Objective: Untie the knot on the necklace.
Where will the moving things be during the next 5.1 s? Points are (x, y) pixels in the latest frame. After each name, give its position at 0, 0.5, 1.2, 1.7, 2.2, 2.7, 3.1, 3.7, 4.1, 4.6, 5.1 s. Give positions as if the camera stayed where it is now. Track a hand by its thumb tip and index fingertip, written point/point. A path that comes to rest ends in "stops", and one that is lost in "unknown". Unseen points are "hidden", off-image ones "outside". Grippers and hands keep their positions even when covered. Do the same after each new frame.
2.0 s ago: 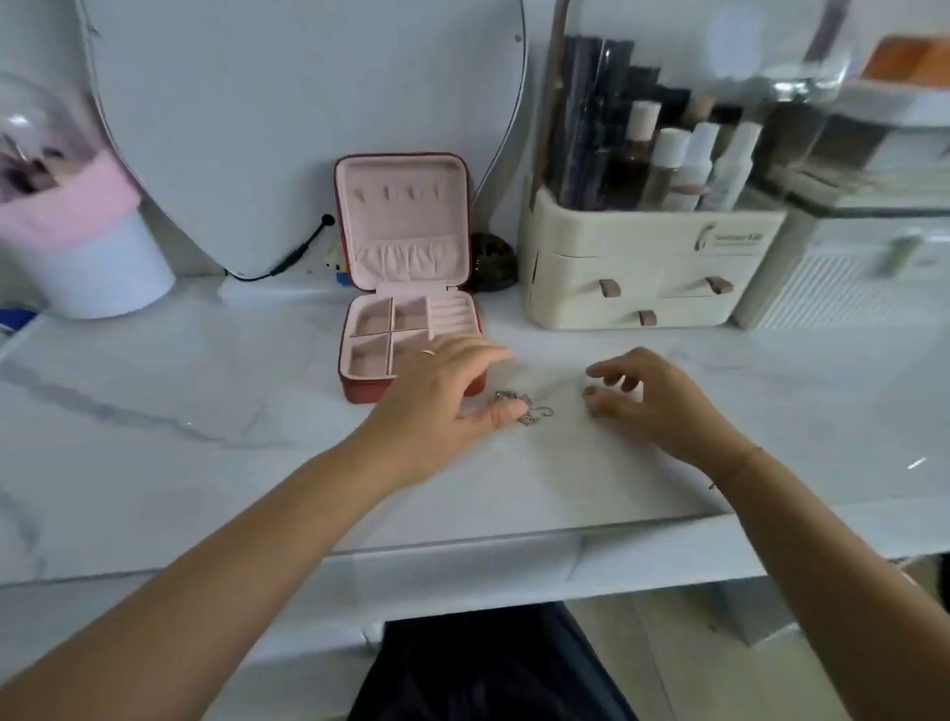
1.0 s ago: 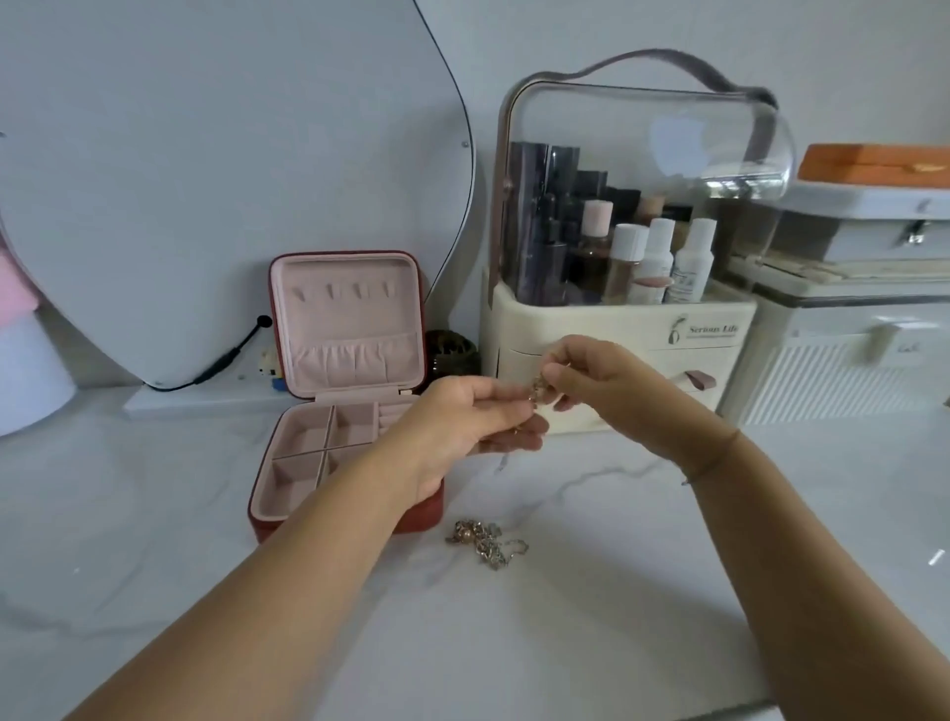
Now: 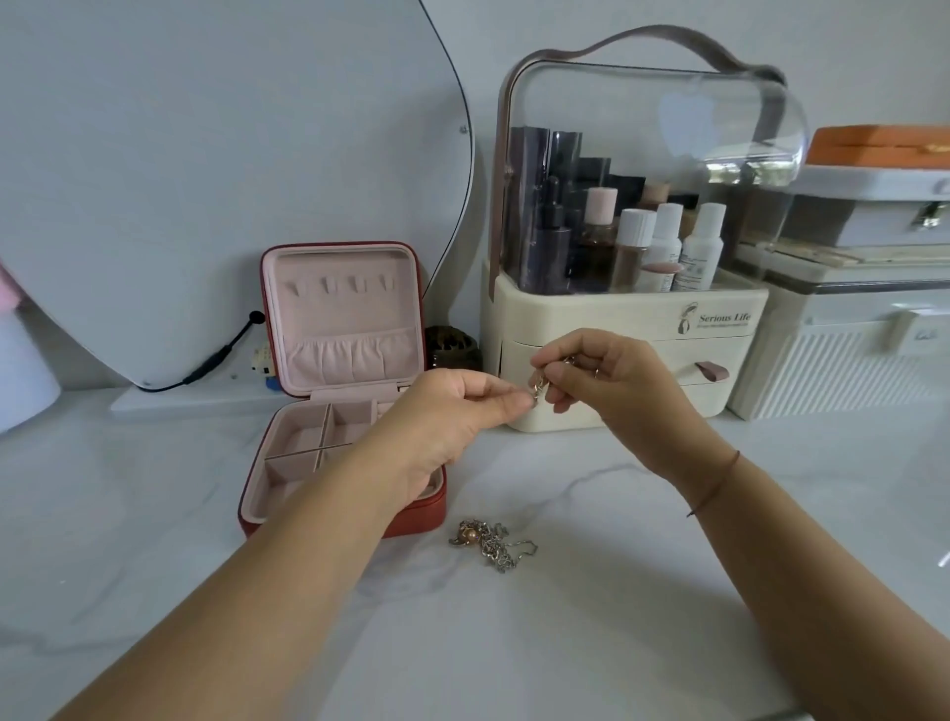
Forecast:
thin tangled chain necklace: (539, 387) (551, 429) (528, 432) (538, 422) (533, 424) (534, 435) (545, 432) (544, 394) (543, 385) (542, 421) (534, 440)
left hand: (530, 397)/(527, 397) (552, 406)/(552, 400) (541, 398)/(538, 412) (541, 415)/(544, 414) (538, 408)/(539, 409) (531, 397)/(539, 413) (520, 389)/(535, 401) (522, 384)/(518, 389) (506, 384)/(507, 399) (544, 395)/(537, 406) (548, 404)/(552, 401)
right hand: (548, 369)/(534, 365) (539, 378)/(538, 372) (551, 398)/(527, 398) (540, 422)/(527, 403) (541, 412)/(530, 407) (543, 410)/(545, 420) (542, 406)/(543, 397) (565, 380)/(563, 375) (576, 359)/(577, 356) (551, 378)/(546, 384) (546, 389)/(538, 395)

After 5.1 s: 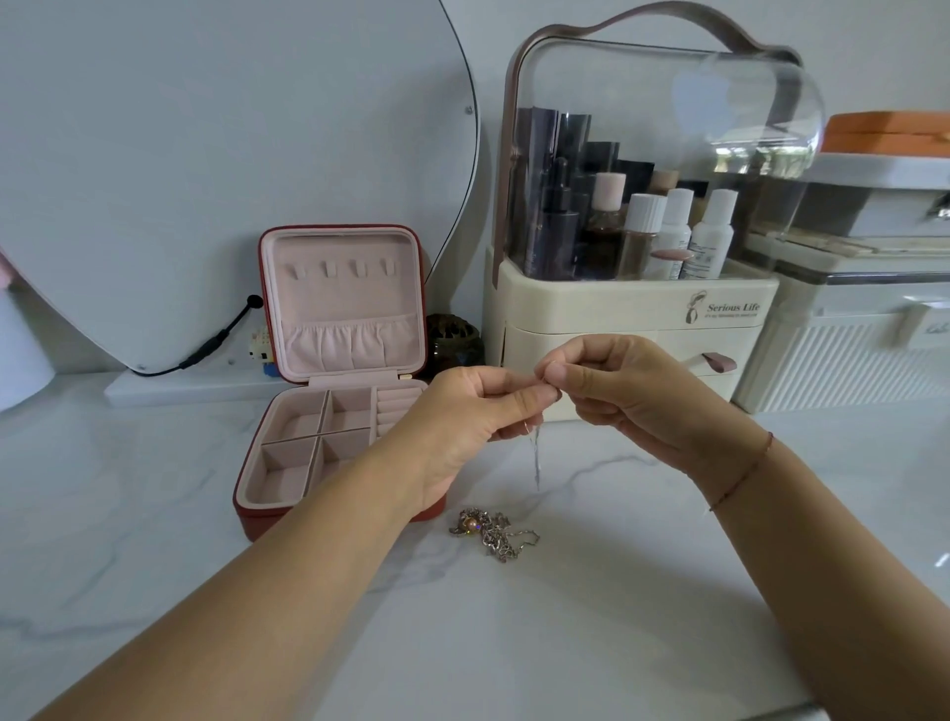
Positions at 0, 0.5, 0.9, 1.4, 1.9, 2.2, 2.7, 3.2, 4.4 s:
thin tangled chain necklace: (537, 428) (521, 426) (526, 410) (542, 396) (546, 378) (552, 389) (560, 373) (549, 373) (528, 375)
left hand: (552, 391)/(556, 389) (541, 377)/(537, 398) (545, 380)/(545, 390) (542, 384)/(542, 398) (523, 414)/(526, 401) (515, 405)/(522, 397) (533, 396)/(535, 392) (515, 396)/(523, 395) (483, 363)/(486, 376)
right hand: (551, 375)/(542, 381) (547, 386)/(545, 394) (550, 376)/(564, 390) (560, 359)/(551, 371) (570, 341)/(571, 359) (566, 343)/(590, 372) (578, 332)/(582, 367) (578, 335)/(584, 348) (568, 343)/(570, 343)

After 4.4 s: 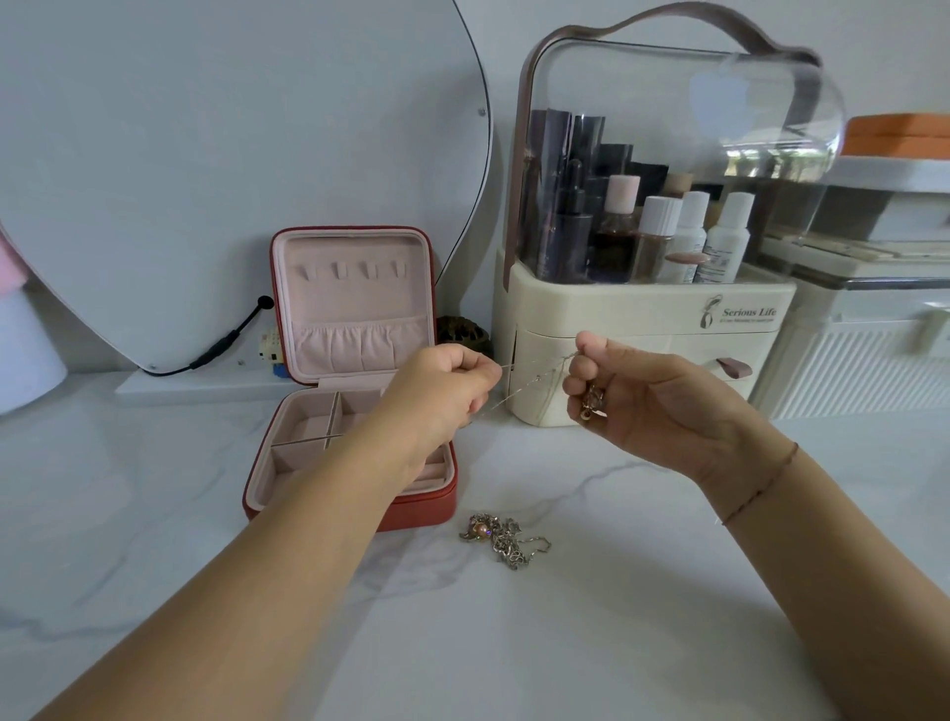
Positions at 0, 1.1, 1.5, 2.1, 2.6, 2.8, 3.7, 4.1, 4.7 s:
thin tangled chain necklace: (540, 379) (533, 372) (536, 380) (543, 377) (553, 373) (553, 372) (546, 402) (532, 366) (527, 357)
left hand: (494, 367)/(498, 379) (499, 346)/(489, 380) (498, 338)/(510, 360) (541, 392)/(547, 378) (517, 377)/(520, 384) (509, 369)/(522, 374) (538, 373)/(545, 386) (508, 348)/(503, 366) (502, 331)/(502, 363)
right hand: (581, 347)/(584, 347) (579, 354)/(557, 343) (581, 356)/(571, 362) (559, 358)/(558, 371) (575, 353)/(571, 370) (576, 352)/(575, 370) (558, 362)/(557, 377) (573, 350)/(577, 370) (582, 346)/(583, 366)

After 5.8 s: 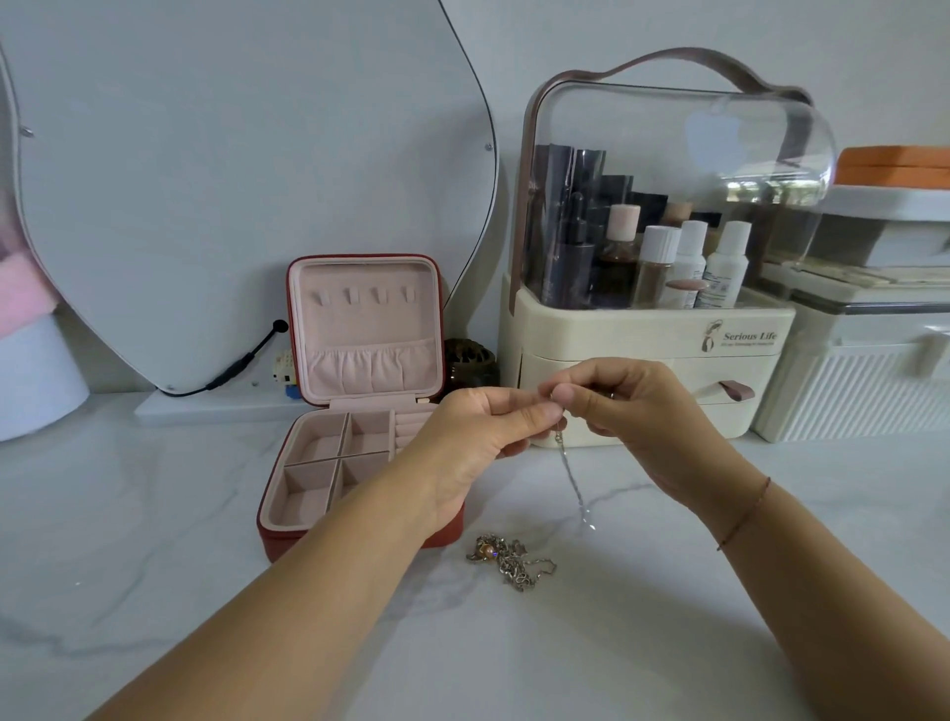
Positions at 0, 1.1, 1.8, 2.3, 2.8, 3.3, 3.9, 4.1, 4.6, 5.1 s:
thin tangled chain necklace: (564, 450) (549, 448) (548, 444) (559, 444) (551, 438) (545, 439) (550, 431) (556, 432) (560, 437) (549, 423)
left hand: (559, 408)/(566, 406) (551, 410)/(563, 421) (553, 399)/(569, 423) (550, 410)/(569, 413) (543, 406)/(559, 404) (542, 393)/(558, 411) (557, 396)/(565, 408) (557, 403)/(560, 406) (540, 396)/(550, 415) (543, 379)/(542, 410)
right hand: (557, 394)/(542, 391) (551, 390)/(568, 428) (550, 388)/(569, 416) (558, 390)/(567, 412) (547, 415)/(555, 416) (547, 419)/(555, 417) (557, 402)/(567, 411) (561, 404)/(570, 407) (583, 394)/(606, 394) (576, 374)/(613, 396)

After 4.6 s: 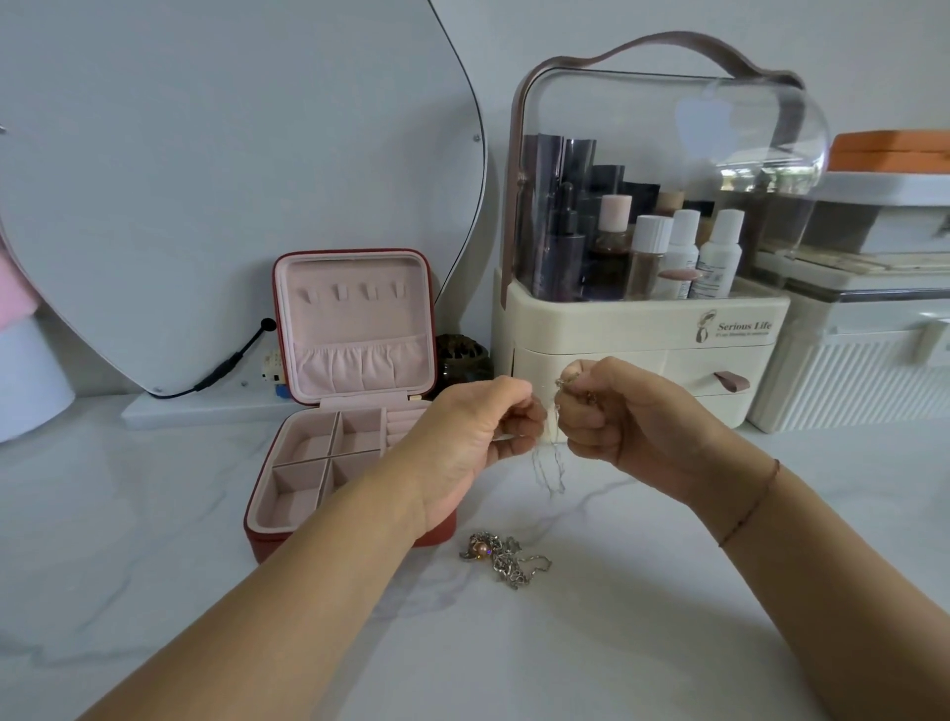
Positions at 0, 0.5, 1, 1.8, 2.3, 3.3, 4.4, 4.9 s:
thin tangled chain necklace: (552, 431) (541, 417) (547, 369) (529, 370) (538, 377) (532, 421) (533, 436) (528, 441)
left hand: (532, 391)/(542, 409) (534, 373)/(533, 404) (481, 329)/(472, 367) (455, 335)/(458, 343) (477, 347)/(481, 374) (540, 388)/(551, 391) (552, 394)/(554, 391) (536, 397)/(542, 393)
right hand: (575, 388)/(599, 386) (568, 367)/(606, 389) (607, 333)/(601, 367) (575, 380)/(572, 391) (600, 341)/(608, 358) (556, 388)/(550, 380) (558, 380)/(550, 384) (546, 380)/(546, 385)

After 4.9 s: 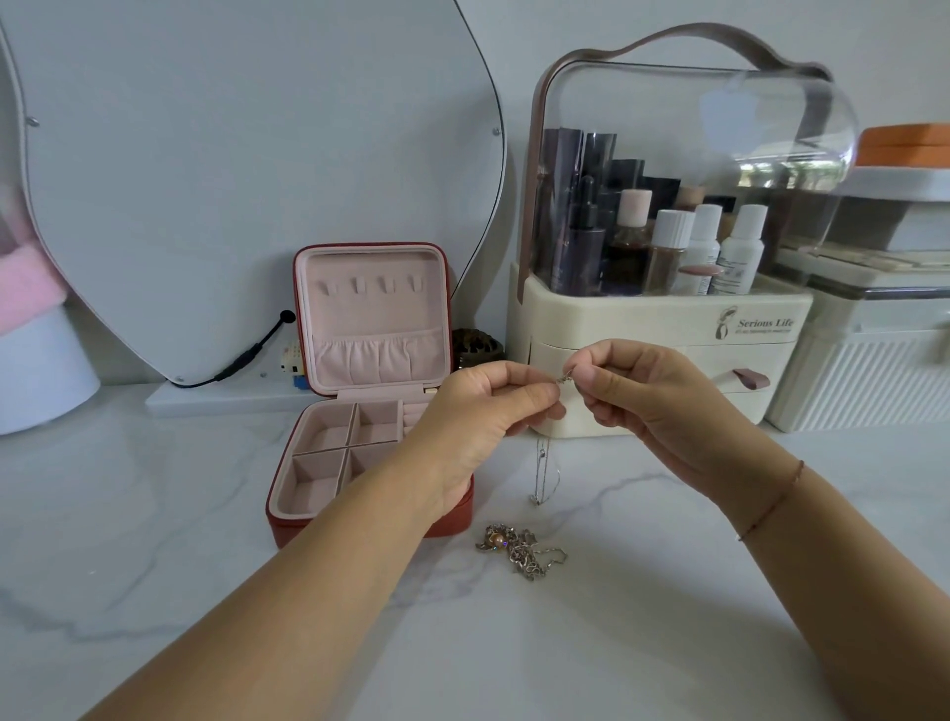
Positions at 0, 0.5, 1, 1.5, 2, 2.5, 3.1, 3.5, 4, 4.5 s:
thin tangled chain necklace: (546, 434) (560, 437) (536, 435) (549, 441) (546, 438) (558, 434) (564, 416) (581, 410) (558, 373) (559, 375)
left hand: (554, 391)/(560, 386) (560, 386)/(572, 386) (546, 384)/(553, 381) (567, 386)/(562, 384) (553, 380)/(563, 385) (555, 386)/(567, 401) (548, 385)/(555, 405) (539, 375)/(546, 388) (459, 329)/(463, 348) (477, 351)/(486, 369)
right hand: (566, 373)/(565, 379) (577, 370)/(574, 385) (556, 397)/(551, 391) (563, 375)/(559, 389) (557, 399)/(551, 393) (553, 403)/(566, 406) (585, 369)/(592, 382) (588, 368)/(599, 377) (599, 361)/(602, 372) (622, 336)/(610, 340)

